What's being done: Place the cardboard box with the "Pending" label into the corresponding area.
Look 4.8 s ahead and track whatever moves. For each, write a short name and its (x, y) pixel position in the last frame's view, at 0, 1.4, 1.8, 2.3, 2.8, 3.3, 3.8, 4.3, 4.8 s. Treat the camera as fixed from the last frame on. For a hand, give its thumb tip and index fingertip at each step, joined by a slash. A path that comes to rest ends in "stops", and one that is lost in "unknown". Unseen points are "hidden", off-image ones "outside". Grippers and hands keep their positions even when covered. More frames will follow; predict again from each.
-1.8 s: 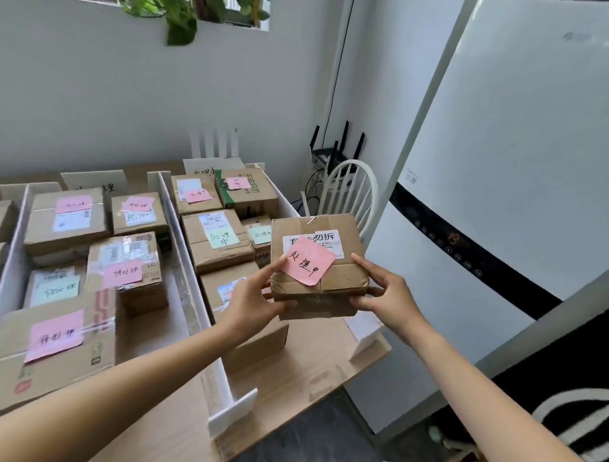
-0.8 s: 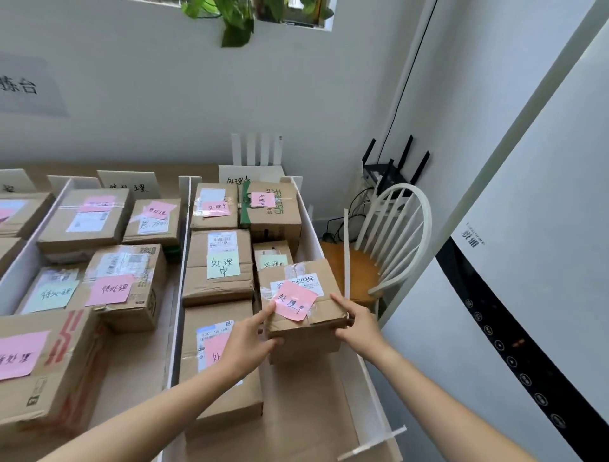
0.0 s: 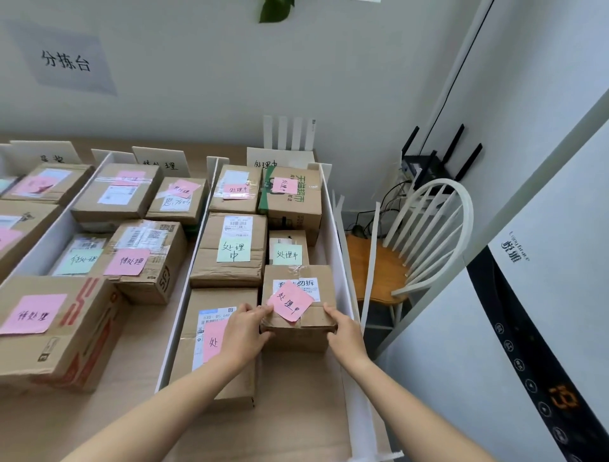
left hand: (273, 332)/(271, 301) outside unknown
right hand: (331, 331)/(326, 306) outside outside unknown

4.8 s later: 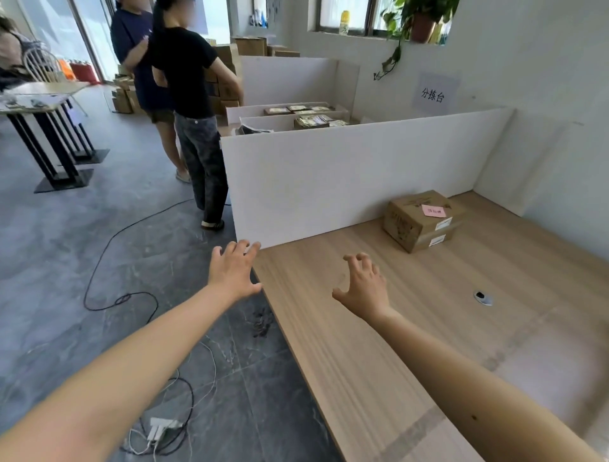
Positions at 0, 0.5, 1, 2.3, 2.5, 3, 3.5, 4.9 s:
printed cardboard box with pink Pending note: (422, 220) (422, 220) (422, 220) (421, 219) (423, 221) (441, 241) (527, 283) hidden
left hand: (266, 279)/(258, 237) (322, 251)/(321, 217) (363, 253)/(365, 224) (398, 223)/(402, 195) (399, 227)/(406, 199) (414, 241)/(430, 215) (469, 284)/(501, 251) unknown
right hand: (334, 288)/(346, 257) (371, 264)/(379, 240) (411, 255)/(417, 240) (408, 227)/(430, 214) (413, 229)/(431, 217) (438, 249)/(456, 236) (515, 310)/(554, 285) unknown

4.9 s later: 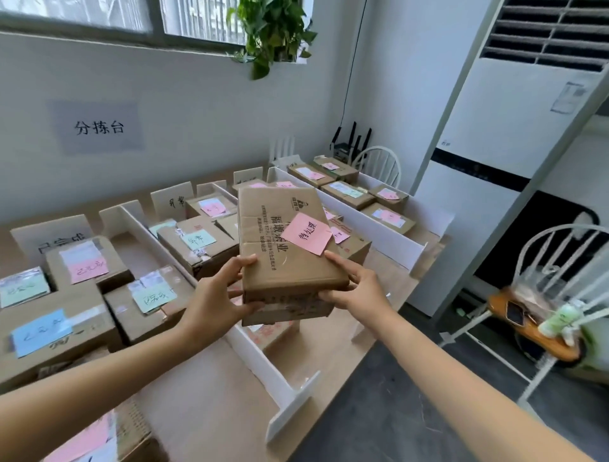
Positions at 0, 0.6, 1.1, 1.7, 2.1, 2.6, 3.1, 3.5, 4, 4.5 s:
printed cardboard box with pink Pending note: (287, 251) (391, 221) (459, 222) (452, 231) (434, 219) (418, 205) (409, 206) (404, 214) (396, 224) (389, 227)
left hand: (259, 308)/(259, 261) (366, 263)/(367, 228) (439, 260)/(442, 231) (435, 265)/(437, 243) (418, 253)/(416, 232) (406, 238)/(409, 216) (398, 241)/(402, 219) (391, 250)/(394, 227) (386, 258)/(377, 245) (380, 262)/(371, 249)
right hand: (322, 294)/(325, 249) (408, 258)/(414, 224) (472, 252)/(474, 222) (463, 256)/(456, 233) (445, 243)/(438, 222) (429, 224)/(419, 206) (417, 226)/(407, 210) (411, 234)/(403, 217) (406, 241)/(393, 227) (403, 244)/(386, 236)

